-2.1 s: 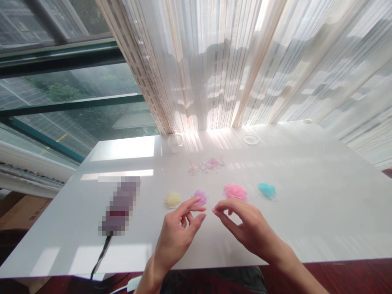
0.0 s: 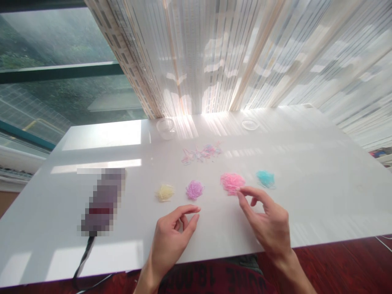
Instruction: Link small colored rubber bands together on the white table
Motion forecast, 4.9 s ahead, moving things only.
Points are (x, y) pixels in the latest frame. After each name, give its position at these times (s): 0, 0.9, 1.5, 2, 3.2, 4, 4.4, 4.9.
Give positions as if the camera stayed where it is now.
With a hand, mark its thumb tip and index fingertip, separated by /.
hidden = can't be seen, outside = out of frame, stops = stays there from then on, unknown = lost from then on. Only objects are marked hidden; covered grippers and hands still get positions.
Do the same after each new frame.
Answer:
pile of mixed-color rubber bands: (203, 153) (203, 153) (208, 151) (210, 151) (202, 155) (212, 153) (206, 155) (204, 155)
left hand: (196, 214)/(198, 210) (195, 213)/(197, 214) (203, 158)/(205, 149) (202, 150)/(203, 151) (183, 158)/(186, 152) (215, 154)/(219, 151) (210, 149)/(211, 148) (203, 149)/(207, 152)
right hand: (241, 194)/(239, 191) (258, 193)/(255, 189) (249, 201)/(244, 200) stops

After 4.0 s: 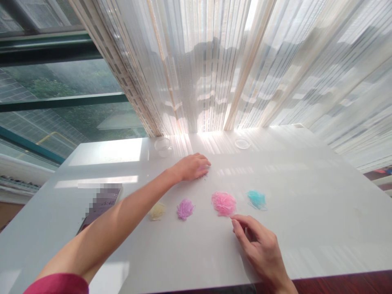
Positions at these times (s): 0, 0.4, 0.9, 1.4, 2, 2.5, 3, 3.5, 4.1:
pile of mixed-color rubber bands: (205, 171) (199, 173) (197, 173) stops
small pink rubber band: hidden hidden hidden hidden hidden (195, 163) (205, 211) (201, 238) (199, 240)
left hand: (207, 173)/(212, 169) (203, 168)/(204, 166) (196, 168)/(200, 170) (195, 167)/(197, 166) (192, 170)/(194, 173) (191, 165)/(193, 167) (200, 215)/(205, 215) (195, 244)/(201, 240) (195, 243)/(198, 245)
right hand: (236, 222)/(231, 223) (236, 222)/(230, 223) (234, 223)/(231, 223) (234, 222)/(230, 222) (234, 222)/(230, 222) (234, 223)/(231, 224) (234, 223)/(231, 223) (207, 242)/(201, 236) (205, 243)/(201, 239)

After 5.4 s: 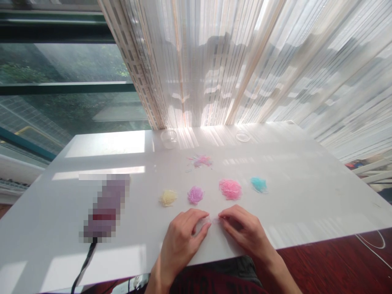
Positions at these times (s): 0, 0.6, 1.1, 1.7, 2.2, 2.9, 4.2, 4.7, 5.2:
small pink rubber band: (216, 217) (237, 193) (235, 186) hidden hidden hidden hidden hidden hidden
right hand: (224, 217)/(221, 218) (241, 196)/(239, 196) (239, 188)/(236, 185) (224, 218)/(218, 214) (222, 216)/(218, 219) (222, 219)/(219, 224) (218, 219)/(214, 221) (218, 220)/(216, 223) (219, 219)/(217, 222)

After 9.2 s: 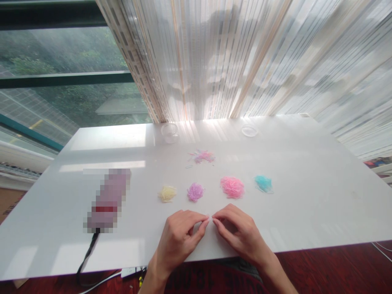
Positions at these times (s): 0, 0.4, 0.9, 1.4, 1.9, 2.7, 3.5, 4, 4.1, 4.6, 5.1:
small pink rubber band: (211, 217) (211, 217) (211, 217) (211, 219) (211, 220) (213, 219) (212, 218) (212, 219) (212, 219) (222, 209) (237, 190)
right hand: (216, 220)/(213, 222) (216, 219)/(213, 222) (217, 219)/(213, 223) (215, 223)/(211, 221) (216, 223)/(214, 227) (218, 222)/(216, 225) (217, 221)/(215, 224) (218, 219)/(215, 224) (218, 219)/(215, 224) (227, 210)/(225, 213) (243, 195)/(240, 193)

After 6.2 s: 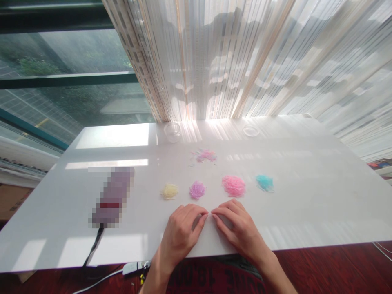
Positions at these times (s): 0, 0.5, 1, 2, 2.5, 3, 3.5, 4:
small pink rubber band: (210, 212) (211, 210) (212, 210) (212, 213) (212, 214) (218, 211) (237, 183) hidden

